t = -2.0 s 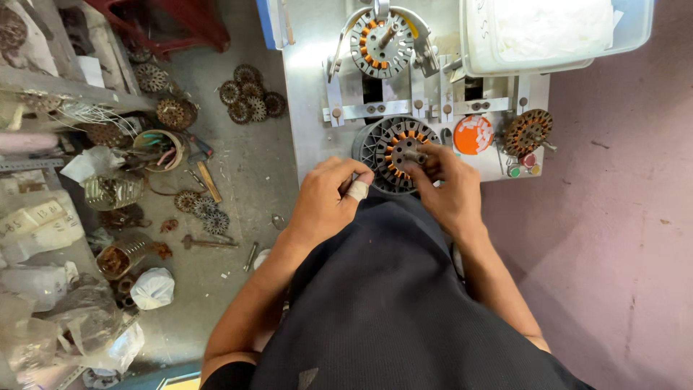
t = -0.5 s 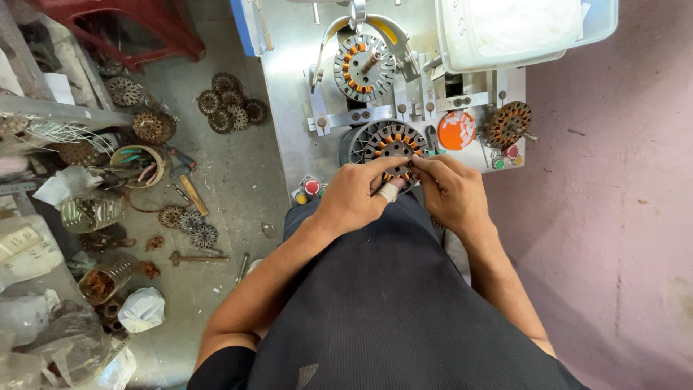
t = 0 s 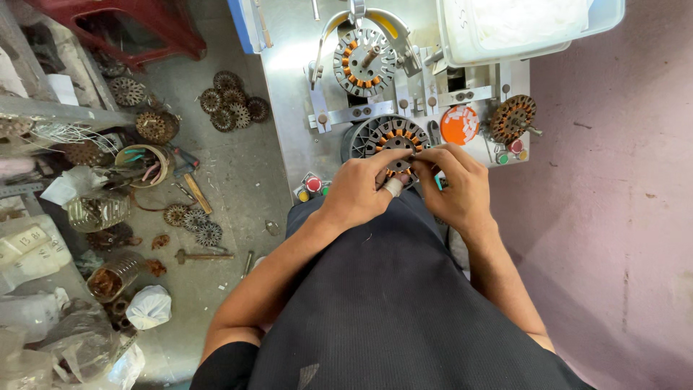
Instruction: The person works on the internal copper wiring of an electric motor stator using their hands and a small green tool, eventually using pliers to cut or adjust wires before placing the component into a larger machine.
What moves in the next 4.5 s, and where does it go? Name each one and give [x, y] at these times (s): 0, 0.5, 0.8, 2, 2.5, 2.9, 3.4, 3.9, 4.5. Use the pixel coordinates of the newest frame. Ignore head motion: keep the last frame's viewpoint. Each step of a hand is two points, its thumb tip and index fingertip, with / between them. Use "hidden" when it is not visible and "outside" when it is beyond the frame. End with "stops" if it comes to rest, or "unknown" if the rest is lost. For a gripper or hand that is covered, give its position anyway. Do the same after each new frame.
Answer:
copper-wound motor stator with shaft: [397, 156] [395, 155] [393, 156] [394, 163] [407, 163] [414, 153] [472, 172] [422, 168] [382, 163]
left hand: [405, 178]/[409, 150] [401, 164]/[398, 156] [401, 164]/[404, 158] [398, 167]/[403, 155] [441, 188]/[446, 140] [421, 158]/[416, 158] [432, 177]/[431, 173] [272, 217]/[273, 214] [357, 191]/[353, 136]
right hand: [416, 164]/[418, 153] [405, 174]/[411, 154] [412, 160]/[422, 160] [439, 164]/[444, 161] [553, 247]/[576, 268] [435, 303]/[426, 301] [497, 209]/[451, 120] [421, 200]/[418, 136] [378, 193]/[376, 137]

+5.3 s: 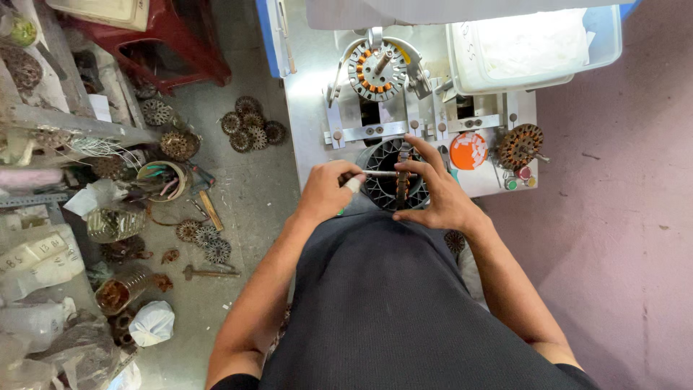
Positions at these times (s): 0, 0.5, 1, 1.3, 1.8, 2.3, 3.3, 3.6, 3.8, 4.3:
copper-wound motor stator with shaft: [402, 177] [389, 167] [391, 152] [391, 157] [392, 160] [393, 163] [417, 155] [424, 152] [430, 151] [429, 147]
left hand: [359, 177]/[360, 173] [218, 158]/[217, 156] [310, 138]/[318, 139] [362, 157]/[368, 153] [364, 153]/[368, 152] [348, 155]/[353, 151] [410, 168]/[413, 160] [421, 160]/[421, 153] [426, 155]/[428, 148] [424, 164]/[429, 156]
right hand: [395, 216]/[396, 163] [376, 175]/[372, 161] [374, 183]/[366, 175] [394, 184]/[394, 175] [409, 177]/[411, 173] [421, 164]/[423, 160] [470, 164]/[477, 154] [483, 146]/[490, 136] [481, 137]/[489, 126] [438, 167]/[437, 155]

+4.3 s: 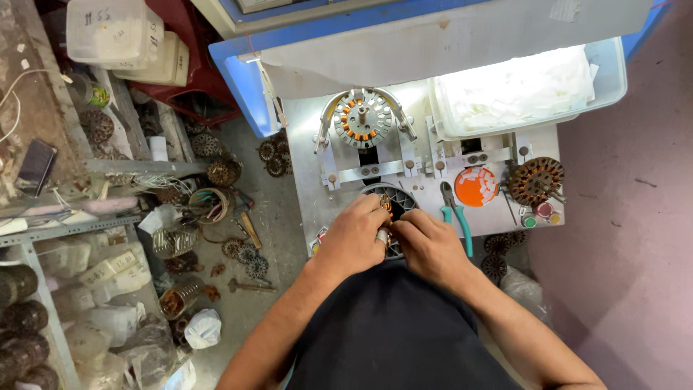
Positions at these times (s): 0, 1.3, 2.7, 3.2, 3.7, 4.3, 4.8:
copper-wound motor stator with shaft: [386, 217] [367, 213] [365, 220] [363, 231] [360, 242] [352, 230] [358, 225]
left hand: [380, 233]/[385, 225] [367, 230]/[367, 228] [365, 233]/[364, 229] [366, 232]/[371, 221] [376, 214]/[387, 206] [328, 214]/[328, 213] [333, 223]/[334, 220]
right hand: [397, 236]/[392, 225] [387, 227]/[388, 222] [382, 226]/[382, 222] [391, 238]/[391, 234] [376, 231]/[378, 227] [370, 227]/[377, 225] [377, 224]/[384, 223]

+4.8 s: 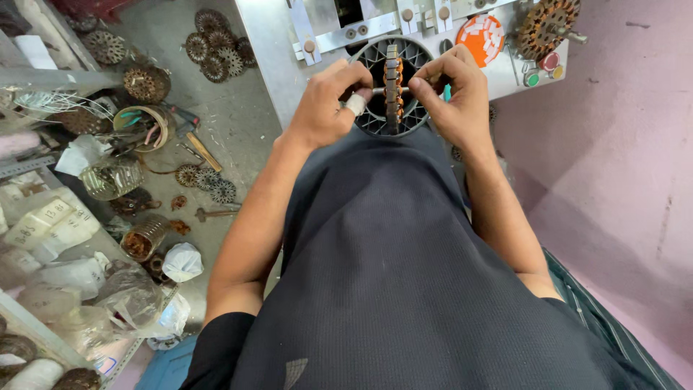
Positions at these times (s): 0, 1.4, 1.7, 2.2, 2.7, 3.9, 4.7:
copper-wound motor stator with shaft: [393, 89] [389, 69] [385, 75] [388, 76] [392, 46] [390, 53] [383, 54]
left hand: [362, 91]/[364, 86] [362, 81]/[372, 79] [362, 81]/[364, 76] [354, 84]/[357, 83] [406, 63]/[403, 58] [396, 78]/[392, 72] [387, 95]/[386, 78]
right hand: [414, 83]/[422, 81] [371, 130]/[368, 125] [413, 71]/[419, 66] [414, 66]/[416, 59] [438, 65]/[447, 72] [462, 46]/[472, 24] [408, 76]/[406, 66]

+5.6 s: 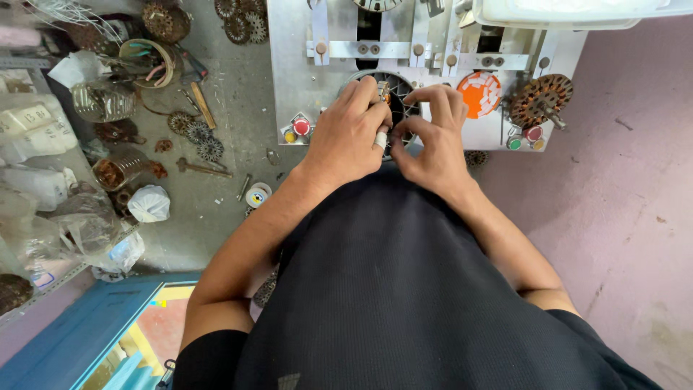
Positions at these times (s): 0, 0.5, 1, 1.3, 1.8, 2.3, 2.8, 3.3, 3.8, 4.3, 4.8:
copper-wound motor stator with shaft: [383, 106] [382, 104] [384, 106] [386, 105] [390, 103] [390, 126] [385, 114] [385, 113] [381, 108] [378, 119] [371, 120]
teal-handled cutting pliers: [447, 107] [447, 107] [447, 107] [447, 107] [447, 107] [447, 107] [447, 107] [447, 107] [446, 114] [417, 194] [405, 174]
left hand: [383, 128]/[380, 124] [382, 128]/[380, 124] [382, 133]/[381, 127] [381, 134]/[383, 126] [386, 131]/[386, 126] [424, 84]/[428, 85] [375, 86]/[377, 82] [357, 99]/[371, 80] [330, 106]/[334, 102] [400, 107]/[392, 88] [396, 111]/[394, 104]
right hand: [401, 133]/[403, 127] [405, 122]/[407, 120] [404, 125]/[405, 121] [406, 125]/[408, 123] [409, 141]/[409, 135] [417, 141]/[417, 137] [400, 117]/[415, 106] [423, 115]/[432, 117] [431, 143]/[444, 133] [410, 199]/[408, 205] [396, 192]/[390, 196]

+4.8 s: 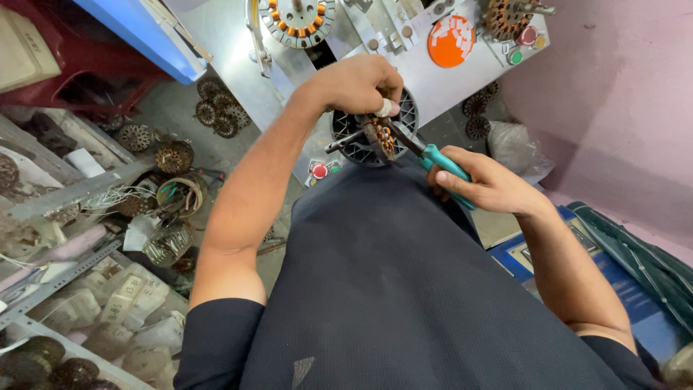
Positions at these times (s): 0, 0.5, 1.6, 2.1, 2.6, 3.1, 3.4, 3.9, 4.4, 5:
teal-handled cutting pliers: [434, 159] [423, 142] [432, 131] [435, 128] [428, 131] [428, 131] [428, 132] [425, 126] stops
left hand: [393, 112]/[389, 106] [397, 94]/[391, 97] [406, 87]/[395, 89] [404, 86]/[394, 88] [404, 85]/[392, 90] [403, 84]/[394, 89] [403, 84]/[392, 89] [403, 80]/[393, 84] stops
right hand: [437, 179]/[434, 184] [436, 169]/[433, 175] [437, 165]/[442, 168] [440, 164]/[437, 170] [436, 167]/[439, 171] [437, 167]/[437, 171] [436, 167]/[441, 172] [434, 161]/[430, 169] stops

